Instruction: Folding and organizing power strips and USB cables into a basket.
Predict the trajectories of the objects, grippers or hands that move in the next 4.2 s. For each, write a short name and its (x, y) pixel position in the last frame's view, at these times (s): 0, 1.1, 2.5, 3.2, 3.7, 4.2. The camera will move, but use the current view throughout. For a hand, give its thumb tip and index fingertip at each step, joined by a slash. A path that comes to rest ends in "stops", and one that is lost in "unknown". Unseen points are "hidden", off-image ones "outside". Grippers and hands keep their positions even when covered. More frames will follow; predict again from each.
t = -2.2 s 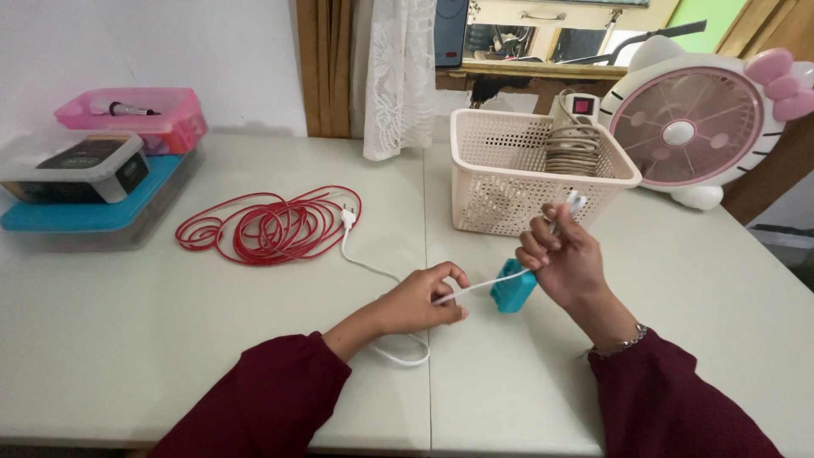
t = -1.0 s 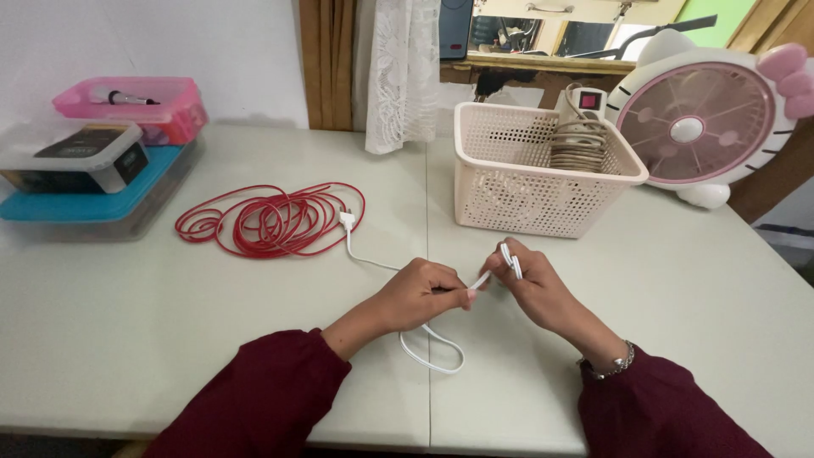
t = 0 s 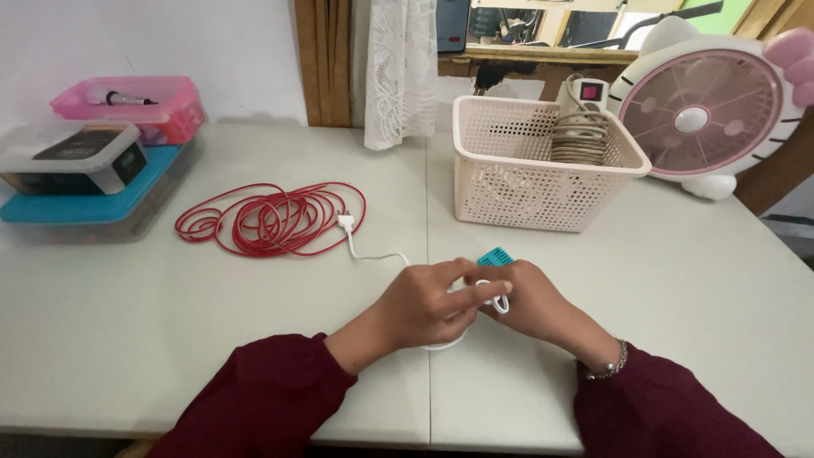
teal power strip with white cord: (493, 275) (494, 268) (543, 250) (525, 280) (484, 295) (499, 272)
left hand: (475, 302)/(503, 282) (463, 279)/(465, 269) (462, 278)/(450, 270) (458, 260)/(447, 270) (470, 292)/(459, 285) (470, 290)/(463, 269)
right hand: (476, 307)/(469, 281) (485, 274)/(491, 280) (623, 176)/(613, 218) (507, 254)/(525, 248) (467, 308)/(474, 278) (497, 277)/(480, 256)

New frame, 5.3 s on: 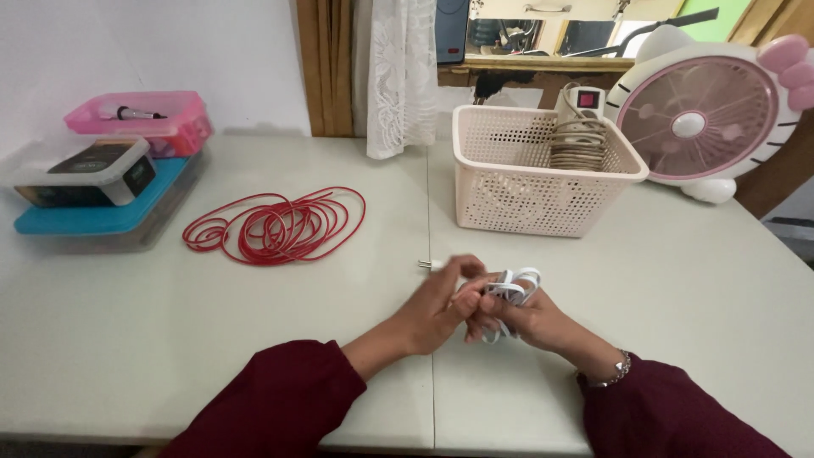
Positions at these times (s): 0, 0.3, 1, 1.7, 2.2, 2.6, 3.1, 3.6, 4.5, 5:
teal power strip with white cord: (509, 290) (535, 294) (546, 263) (517, 280) (505, 296) (512, 287) (489, 301) (479, 299) (448, 302) (456, 345)
left hand: (479, 300)/(471, 260) (494, 354)/(502, 304) (482, 295)/(476, 295) (475, 307)/(486, 279) (483, 310)/(482, 291) (464, 293)/(470, 276) (483, 315)/(492, 284) (468, 313)/(480, 287) (411, 262)/(437, 256) (439, 321)/(458, 329)
right hand: (483, 300)/(458, 300) (573, 217)/(553, 221) (543, 244)/(534, 255) (500, 275)/(497, 285) (470, 332)/(471, 279) (474, 300)/(468, 283) (477, 335)/(452, 321) (461, 333)/(453, 312) (471, 354)/(456, 267) (472, 413)/(430, 309)

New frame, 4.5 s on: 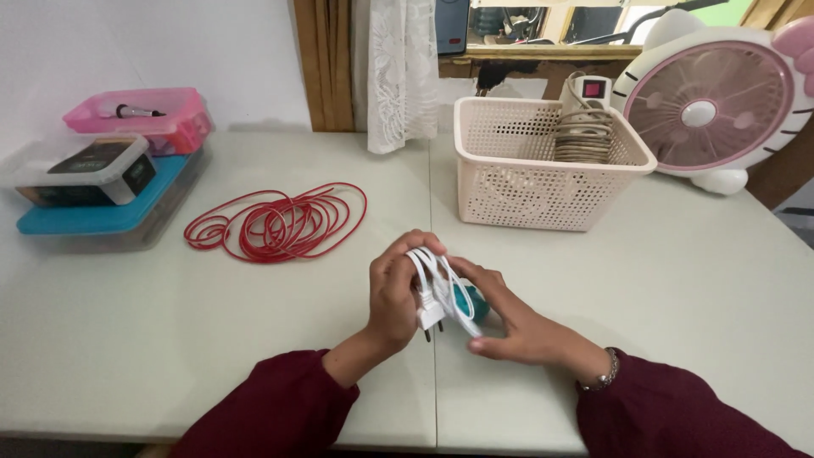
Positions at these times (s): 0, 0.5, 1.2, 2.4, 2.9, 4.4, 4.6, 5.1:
teal power strip with white cord: (448, 296) (455, 340) (507, 281) (491, 278) (494, 278) (470, 295) stops
left hand: (410, 257)/(436, 251) (438, 316)/(457, 324) (493, 315)/(474, 238) (487, 306)/(480, 268) (481, 296)/(472, 251) (504, 331)/(484, 259) (495, 296)/(483, 282) (486, 295)/(478, 263)
right hand: (472, 349)/(456, 261) (473, 408)/(429, 304) (507, 265)/(522, 271) (494, 271)/(509, 267) (475, 326)/(479, 261) (463, 326)/(460, 296) (463, 331)/(466, 325) (464, 323)/(460, 301)

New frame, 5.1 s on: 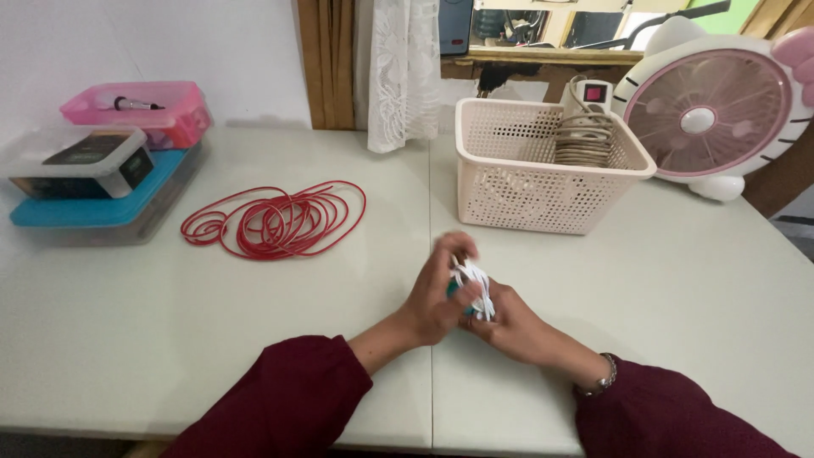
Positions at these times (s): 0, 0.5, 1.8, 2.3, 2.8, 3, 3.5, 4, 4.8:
teal power strip with white cord: (469, 291) (467, 284) (438, 261) (447, 260) (468, 287) (473, 254) (425, 226) (399, 206) (404, 212)
pale pink plastic basket: (543, 169) (543, 169) (543, 169) (544, 169) (517, 188) (512, 197) (475, 269) (464, 258) (457, 261)
white power strip with red switch and beige cord: (585, 125) (585, 125) (585, 125) (585, 125) (585, 125) (585, 125) (585, 125) (585, 125) (487, 188)
left hand: (488, 292)/(481, 261) (507, 308)/(458, 248) (452, 242)/(433, 233) (466, 247)/(453, 243) (492, 278)/(481, 270) (514, 255)/(491, 217) (436, 234)/(446, 215) (433, 260)/(432, 248) (418, 253)/(407, 239)
right hand: (465, 320)/(460, 298) (472, 316)/(462, 278) (460, 330)/(452, 252) (577, 193)/(604, 166) (573, 200)/(588, 185) (567, 210)/(581, 195) (547, 266)/(559, 247) (538, 264)/(555, 248) (461, 177)/(482, 105)

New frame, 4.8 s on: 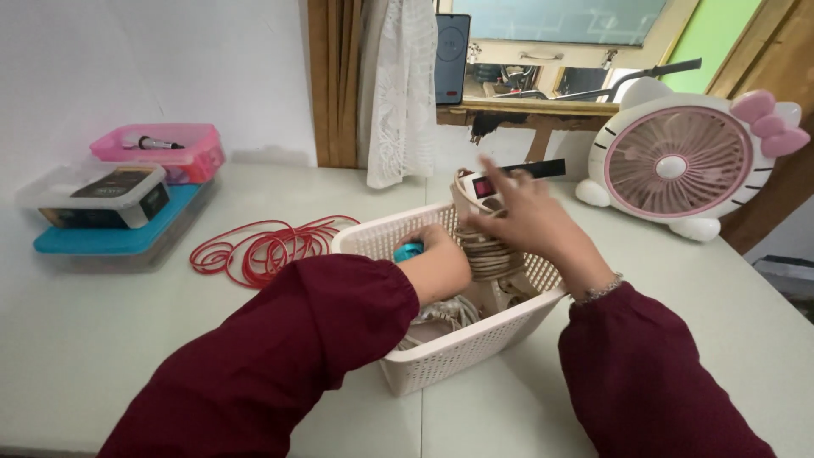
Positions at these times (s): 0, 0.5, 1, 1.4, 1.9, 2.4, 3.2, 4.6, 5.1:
teal power strip with white cord: (408, 252) (411, 250) (462, 221) (459, 234) (456, 248) (453, 262) hidden hidden hidden
white power strip with red switch and beige cord: (488, 235) (521, 269) (537, 279) (545, 281) (539, 278) (539, 282) (531, 277) (525, 287) (535, 293)
left hand: (421, 293)/(411, 279) (430, 288)/(422, 275) (490, 259)/(494, 250) (489, 288)/(505, 284) (490, 311)/(502, 305) (484, 292)/(485, 286) (495, 305)/(500, 305) (485, 321)/(507, 303) (481, 327)/(489, 309)
right hand: (464, 222)/(484, 156) (519, 261)/(549, 197) (535, 276)/(576, 216) (541, 286)/(581, 227) (536, 280)/(578, 223) (531, 285)/(575, 226) (536, 280)/(584, 223) (537, 283)/(583, 227) (540, 290)/(584, 229)

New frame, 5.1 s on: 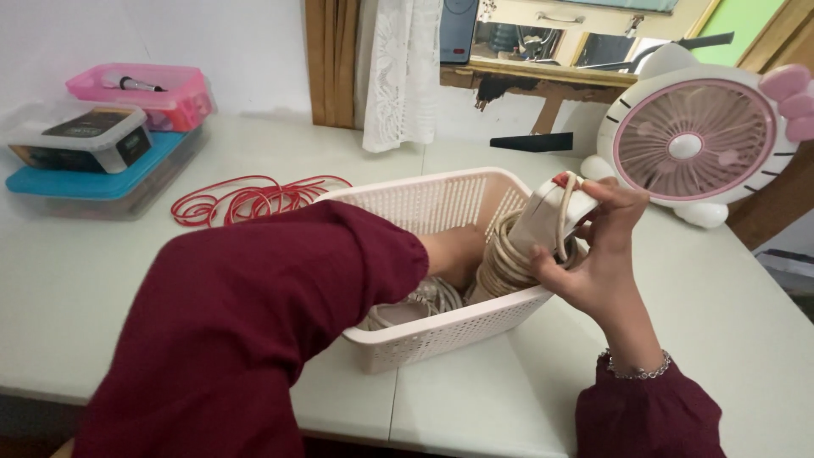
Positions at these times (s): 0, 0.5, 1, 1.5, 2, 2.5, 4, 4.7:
teal power strip with white cord: hidden (439, 242) (447, 247) (455, 252) (463, 258) (462, 256) hidden hidden
left hand: (472, 286)/(482, 269) (467, 277)/(479, 241) (456, 289)/(468, 269) (470, 275)/(482, 254) (447, 261)/(458, 244) (447, 263)/(456, 241) (466, 260)/(482, 256) (470, 268)/(479, 259)

